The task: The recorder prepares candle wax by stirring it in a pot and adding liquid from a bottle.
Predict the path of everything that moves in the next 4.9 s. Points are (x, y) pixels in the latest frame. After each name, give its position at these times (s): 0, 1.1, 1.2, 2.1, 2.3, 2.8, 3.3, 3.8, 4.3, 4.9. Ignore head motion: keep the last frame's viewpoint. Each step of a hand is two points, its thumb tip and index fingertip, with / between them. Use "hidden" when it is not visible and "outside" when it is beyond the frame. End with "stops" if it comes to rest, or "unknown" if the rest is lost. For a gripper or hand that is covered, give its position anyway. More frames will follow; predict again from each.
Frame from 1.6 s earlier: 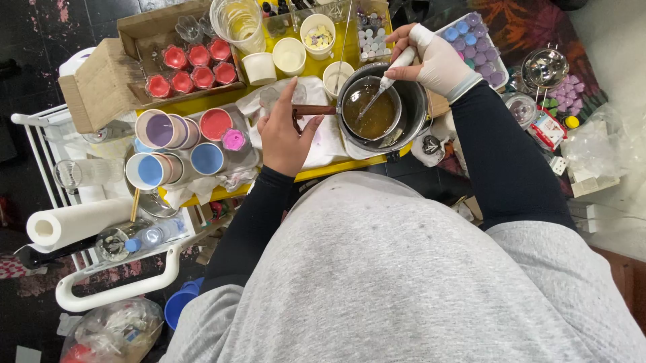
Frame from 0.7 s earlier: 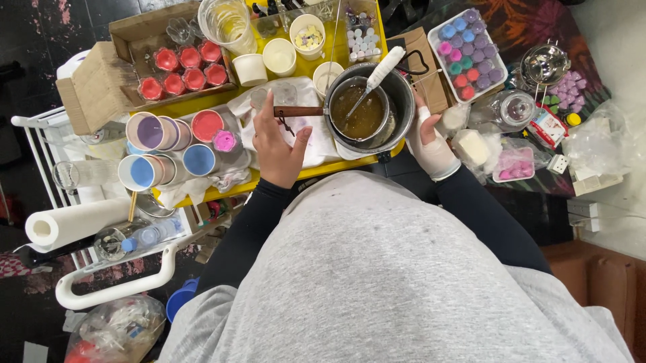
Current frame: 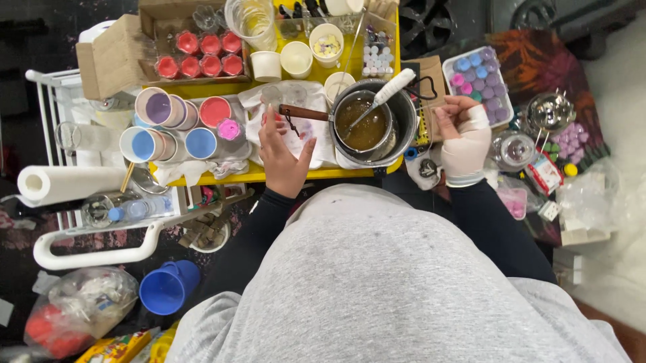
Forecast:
clear plastic water bottle: (144, 209) (144, 209) (161, 218) outside outside (245, 177) (309, 156) (340, 185) (280, 176) (249, 167)
blue bottle cap: (115, 214) hidden hidden (66, 256) (150, 228) (311, 158) (325, 145) hidden hidden hidden
left hand: (314, 140)/(268, 108) (178, 212)/(153, 205) (184, 210)/(164, 209) (78, 241)/(50, 239) (159, 226)/(130, 209) (295, 215)/(239, 133) (327, 160)/(293, 134) (340, 208)/(353, 160) (289, 210)/(315, 174) (282, 210)/(298, 165)
right hand: (440, 110)/(449, 99) (289, 163)/(287, 155) (275, 170)/(273, 159) (229, 207)/(217, 185) (215, 240)/(183, 179) (277, 194)/(282, 134) (314, 154)/(308, 120) (357, 179)/(330, 158) (363, 194)/(292, 161) (299, 163)/(297, 147)

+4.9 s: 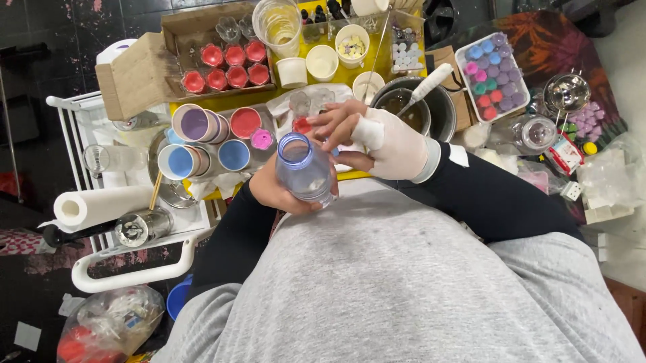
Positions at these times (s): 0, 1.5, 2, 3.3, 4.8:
clear plastic water bottle: (304, 171) (289, 141) (317, 137) (308, 126) (304, 121)
blue bottle cap: hidden (271, 115) (306, 110) (313, 106) (311, 103)
white paper cup: (369, 5) (364, 95) (391, 144) (387, 149) (386, 149)
left hand: (315, 211)/(328, 165) (298, 160)/(280, 119) (303, 147)/(317, 114) (310, 114)/(313, 109) (300, 112)/(313, 104)
right hand: (331, 164)/(331, 147) (367, 122)/(383, 96) (370, 168)/(389, 113) (366, 175)/(379, 123) (367, 178)/(381, 123)

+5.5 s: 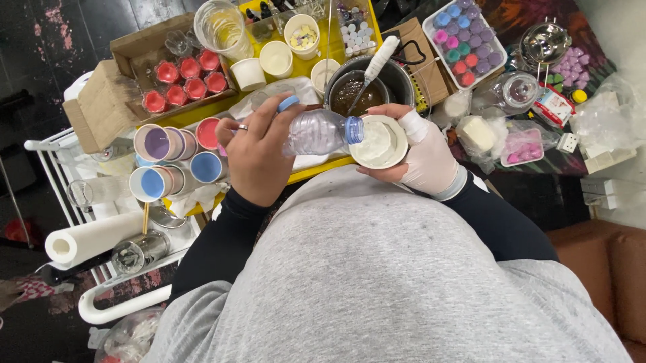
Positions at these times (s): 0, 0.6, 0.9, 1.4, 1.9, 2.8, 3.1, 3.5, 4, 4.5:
clear plastic water bottle: (301, 134) (304, 128) (285, 125) (285, 130) (287, 130) (285, 131) (285, 132) (282, 133) (282, 134) (312, 138)
blue bottle cap: (288, 104) (281, 100) (259, 96) (259, 103) (260, 103) (260, 106) (259, 107) (256, 108) (257, 109) (293, 112)
white paper cup: (378, 142) (442, 129) (439, 124) (437, 119) (439, 116) (437, 110) (432, 107) (415, 106) (429, 107) (405, 142)
left hand: (282, 141)/(300, 109) (305, 140)/(298, 106) (293, 127)/(275, 100) (293, 132)/(274, 105) (297, 133)/(277, 106) (294, 136)/(275, 107) (295, 137)/(275, 108) (292, 138)/(271, 110) (292, 141)/(272, 110) (296, 144)/(305, 113)
right hand: (363, 174)/(371, 112) (418, 156)/(443, 103) (417, 146)/(443, 101) (416, 140)/(441, 95) (417, 136)/(440, 91) (415, 131)/(445, 86) (413, 131)/(433, 81) (408, 130)/(409, 82) (411, 135)/(432, 82) (383, 172)/(411, 111)

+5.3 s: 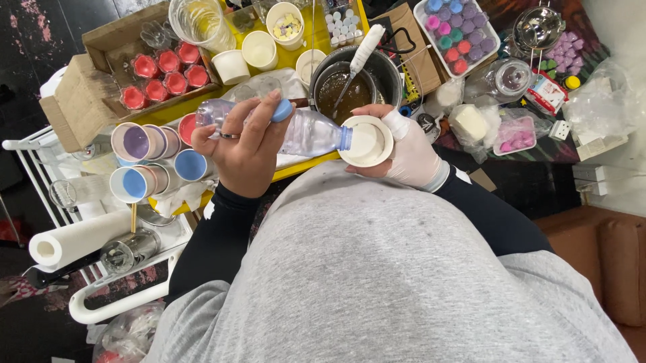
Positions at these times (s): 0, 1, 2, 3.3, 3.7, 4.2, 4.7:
clear plastic water bottle: (283, 128) (278, 126) (297, 127) (285, 131) (286, 131) stops
blue bottle cap: (282, 110) (284, 109) (286, 102) (253, 108) (254, 109) (257, 110) (260, 112)
white paper cup: (365, 141) (365, 142) (382, 140) (422, 106) (421, 103) (413, 103) (420, 102)
left hand: (277, 116)/(285, 110) (274, 114)/(285, 109) (277, 121)/(295, 102) (281, 134)/(270, 109) (281, 135)/(270, 110) (283, 139)/(273, 113) (284, 142)/(275, 113)
right hand: (352, 177)/(354, 115) (352, 176)/(356, 116) (362, 174)/(378, 113) (404, 128)/(435, 81) (404, 126)/(427, 81) (397, 129)/(407, 78) (407, 124)/(419, 76)

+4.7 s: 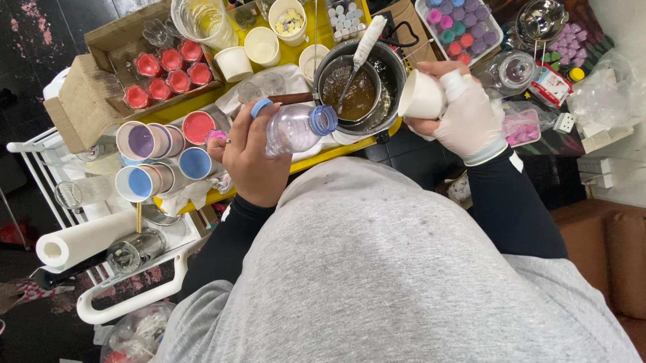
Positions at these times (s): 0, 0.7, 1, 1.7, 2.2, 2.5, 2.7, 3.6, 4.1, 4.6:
clear plastic water bottle: (292, 129) (283, 134) (270, 146) (265, 154) (295, 154) (303, 162) (303, 157) (280, 177) (270, 150) (257, 190)
blue bottle cap: (261, 107) (255, 115) (247, 130) (249, 141) (292, 119) (301, 122) (339, 92) (326, 140) (313, 106) (304, 148)
white paper cup: (422, 96) (408, 48) outside outside outside stops
left hand: (286, 138)/(277, 108) (277, 151)/(265, 116) (272, 153)/(247, 131) (274, 162)/(243, 142) (308, 175)/(290, 133) (318, 187)/(313, 145) (322, 180)/(308, 124) (282, 213)/(277, 165) (268, 178)/(245, 144) (285, 193)/(226, 167)
right hand: (409, 118)/(421, 70) (396, 80)/outside outside outside (315, 139)/(279, 124) (319, 146)/(294, 127) (332, 121)/(314, 95) (312, 161)/(276, 160) (288, 131)/(276, 112) (279, 195)/(257, 167)

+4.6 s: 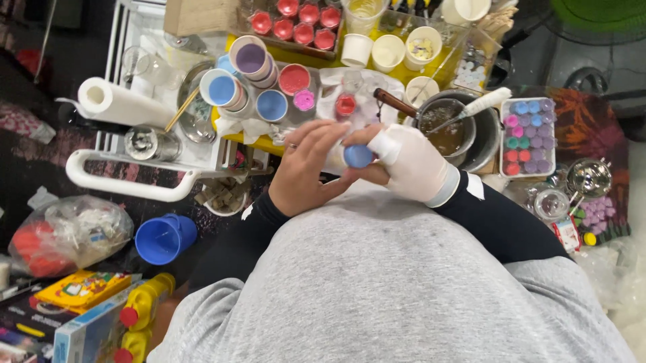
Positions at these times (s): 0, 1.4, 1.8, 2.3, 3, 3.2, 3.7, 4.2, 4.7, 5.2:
clear plastic water bottle: (341, 157) hidden (207, 155) stops
blue bottle cap: (357, 155) hidden (183, 154) stops
white-handled metal stirrer: (467, 111) (467, 111) (467, 111) (485, 121) (495, 139) (513, 140) (513, 138) (510, 144) (511, 145) (513, 154)
left hand: (352, 176)/(338, 124) (196, 144)/(161, 132) (309, 150)/(302, 144) (413, 127)/(421, 105) (410, 123)/(410, 117) (409, 122)/(412, 115) (408, 122)/(412, 116) (409, 122)/(412, 117) stops
right hand: (350, 174)/(351, 141) (433, 132)/(437, 108) (525, 114)/(552, 110) (505, 109)/(523, 88) (460, 150)/(477, 139) (477, 147)/(490, 141) (477, 141)/(484, 138) (475, 144)/(484, 142) (479, 144)/(488, 142) (482, 149)/(488, 151)

